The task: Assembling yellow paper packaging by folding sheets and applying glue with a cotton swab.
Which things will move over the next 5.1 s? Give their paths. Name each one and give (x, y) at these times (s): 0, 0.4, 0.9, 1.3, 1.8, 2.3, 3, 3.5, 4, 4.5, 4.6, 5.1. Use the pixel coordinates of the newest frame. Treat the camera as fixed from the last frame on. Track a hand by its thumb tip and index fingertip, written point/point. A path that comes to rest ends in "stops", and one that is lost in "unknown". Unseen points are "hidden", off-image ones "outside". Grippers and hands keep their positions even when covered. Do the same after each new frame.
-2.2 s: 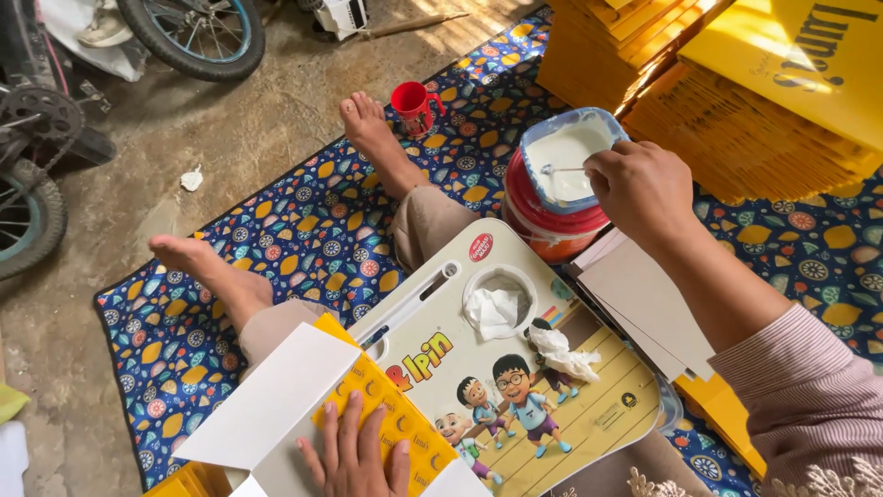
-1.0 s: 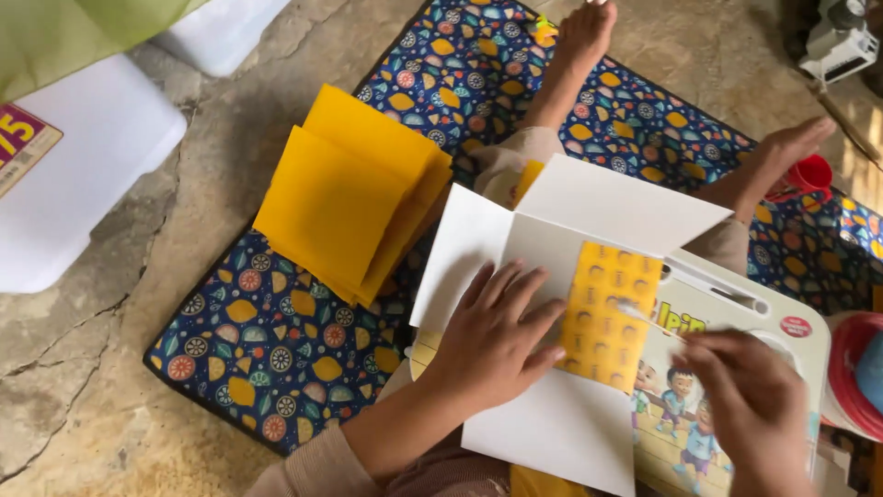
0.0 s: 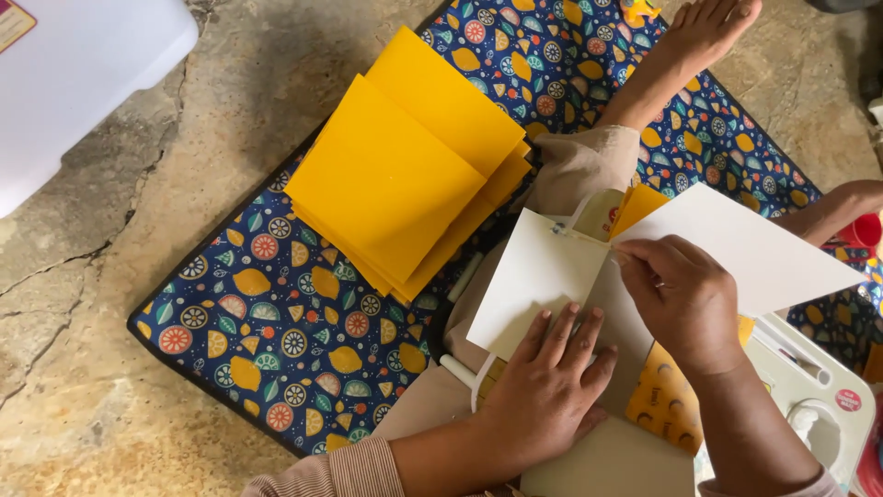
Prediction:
cotton swab: (586, 239) (563, 217) (531, 268) (502, 342) (518, 310) (545, 256) (554, 243) (539, 274) (514, 345) (587, 316) (587, 318) (602, 338)
right hand: (630, 261)/(626, 250) (607, 236)/(603, 226) (573, 290)/(568, 282) (550, 351)/(543, 340) (564, 330)/(558, 322) (589, 270)/(587, 268) (599, 260)/(595, 257) (582, 290)/(578, 289) (558, 360)/(554, 353) (629, 338)/(627, 332) (631, 341)/(632, 337) (643, 360)/(642, 357)

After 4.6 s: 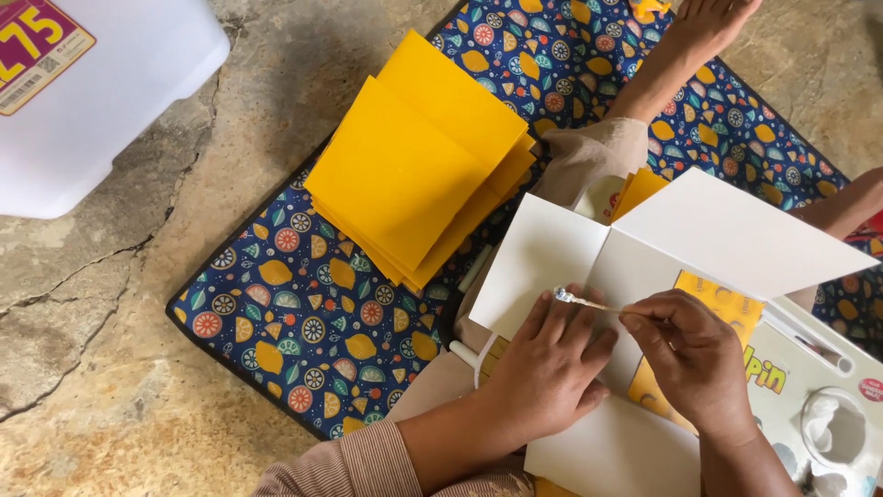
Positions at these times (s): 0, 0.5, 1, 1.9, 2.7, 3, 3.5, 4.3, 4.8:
cotton swab: (588, 302) (604, 323) (649, 310) (734, 397) outside outside outside outside (692, 386)
yellow patterned packaging sheet with white flaps: (657, 329) (660, 324) (660, 332) (694, 334) (615, 294) (602, 286) (514, 262) (640, 311) (663, 311)
left hand: (600, 389)/(610, 329) (604, 381)/(614, 322) (611, 384)/(617, 322) (652, 443)/(642, 388) (572, 460)/(568, 385) (556, 461)/(559, 380) (467, 357)/(490, 355) (617, 473)/(615, 401) (645, 473)/(630, 402)
right hand: (632, 324)/(633, 320) (645, 345)/(644, 341) (690, 339)/(686, 327) (772, 428)/(763, 419) outside outside outside outside (744, 439)/(749, 431)

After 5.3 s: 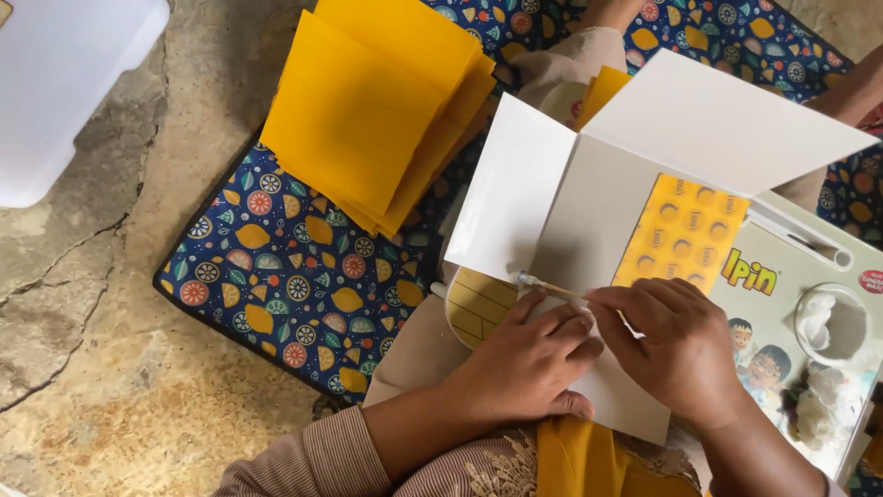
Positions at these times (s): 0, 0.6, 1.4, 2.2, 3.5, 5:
cotton swab: (549, 287) (508, 266) (484, 249) (524, 278) (541, 281) (658, 277)
yellow patterned packaging sheet with white flaps: (632, 235) (633, 241) (630, 241) (633, 240) (634, 241) (663, 262)
left hand: (598, 414)/(593, 341) (594, 411)/(595, 343) (586, 407)/(595, 339) (590, 406)/(601, 336) (593, 405)/(596, 343) (450, 178)/(454, 147)
right hand: (602, 306)/(602, 302) (556, 282)/(551, 280) (536, 266)/(527, 254) (570, 292)/(566, 283) (592, 293)/(587, 290) (686, 310)/(679, 305)

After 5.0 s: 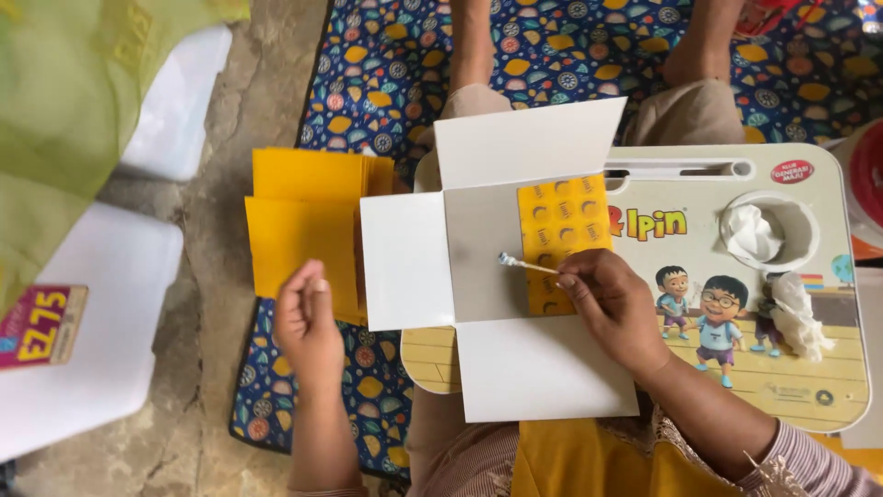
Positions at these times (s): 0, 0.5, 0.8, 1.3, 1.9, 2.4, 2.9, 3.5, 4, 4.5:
cotton swab: (530, 266) (533, 267) (574, 250) (591, 230) (587, 234) (581, 230) (728, 266) outside outside (877, 206)
yellow patterned packaging sheet with white flaps: (526, 253) (523, 252) (532, 247) (542, 244) (550, 238) (547, 231) (543, 239) (530, 248) (531, 247) (538, 245)
left hand: (323, 286)/(314, 265) (443, 271)/(445, 222) (478, 271)/(474, 219) (526, 269)/(524, 213) (559, 250)/(545, 192) (556, 248)/(551, 183) (542, 251)/(537, 187) (527, 265)/(525, 201) (525, 265)/(525, 201) (535, 253)/(533, 189)
right hand: (567, 281)/(561, 279) (573, 282)/(564, 281) (605, 268)/(595, 266) (621, 252)/(615, 251) (617, 251)/(612, 249) (611, 250)/(604, 247) (733, 311)/(756, 274) outside outside outside

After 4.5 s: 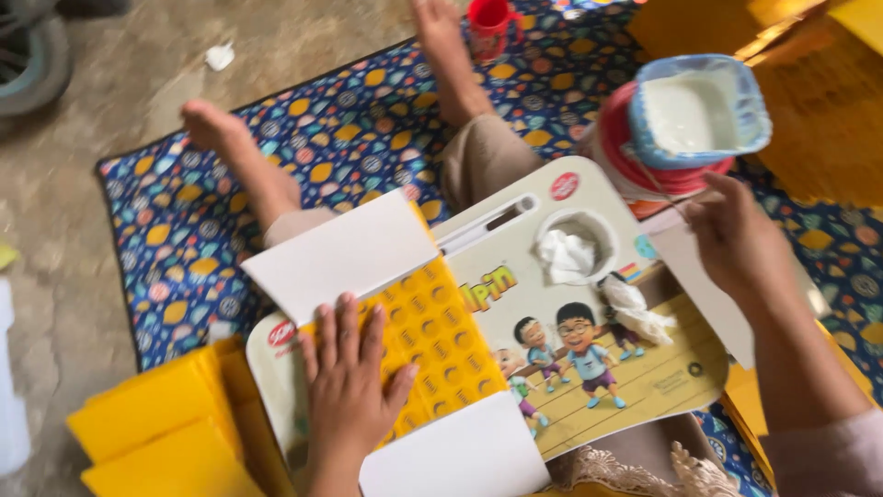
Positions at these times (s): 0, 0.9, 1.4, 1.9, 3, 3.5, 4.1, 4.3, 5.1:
yellow patterned packaging sheet with white flaps: (407, 356) (397, 356) (400, 359) (397, 360) (388, 360) (393, 355) (395, 355) (398, 354) (414, 345)
left hand: (410, 364)/(377, 306) (408, 367)/(378, 305) (391, 361)/(373, 317) (404, 371)/(378, 316) (433, 407)/(356, 306) (434, 404)/(361, 303) (438, 404)/(365, 303) (440, 403)/(371, 302) (416, 352)/(391, 300)
right hand: (701, 213)/(714, 177) (404, 426)/(379, 306) (405, 425)/(380, 315) (399, 395)/(406, 279) (413, 432)/(380, 300) (413, 430)/(387, 295) (396, 405)/(380, 277) (395, 415)/(374, 291) (557, 433)/(519, 373)

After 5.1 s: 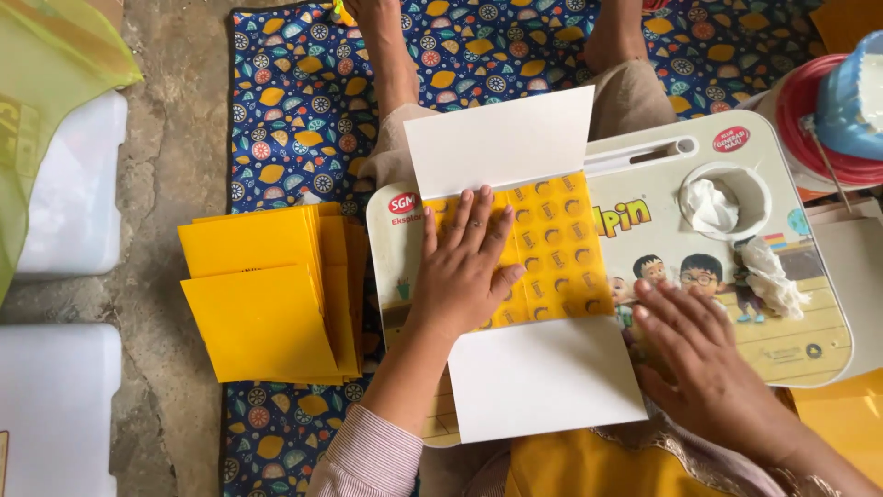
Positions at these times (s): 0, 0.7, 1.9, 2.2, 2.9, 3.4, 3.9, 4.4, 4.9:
cotton swab: (828, 167) (828, 167) (881, 70) outside (817, 150) (573, 152) (592, 157) (579, 99) (592, 166)
yellow patterned packaging sheet with white flaps: (520, 255) (507, 261) (502, 257) (502, 260) (511, 263) (513, 268) (512, 264) stops
left hand: (521, 262)/(508, 207) (448, 240)/(436, 193) (457, 251)/(415, 197) (455, 255)/(415, 201) (495, 248)/(489, 205) stops
right hand: (643, 372)/(637, 301) (805, 259)/(831, 229) outside outside (853, 179)/(839, 173) (628, 164)/(625, 156) (644, 166)/(642, 163) (624, 108)/(622, 102) (642, 170)/(637, 165)

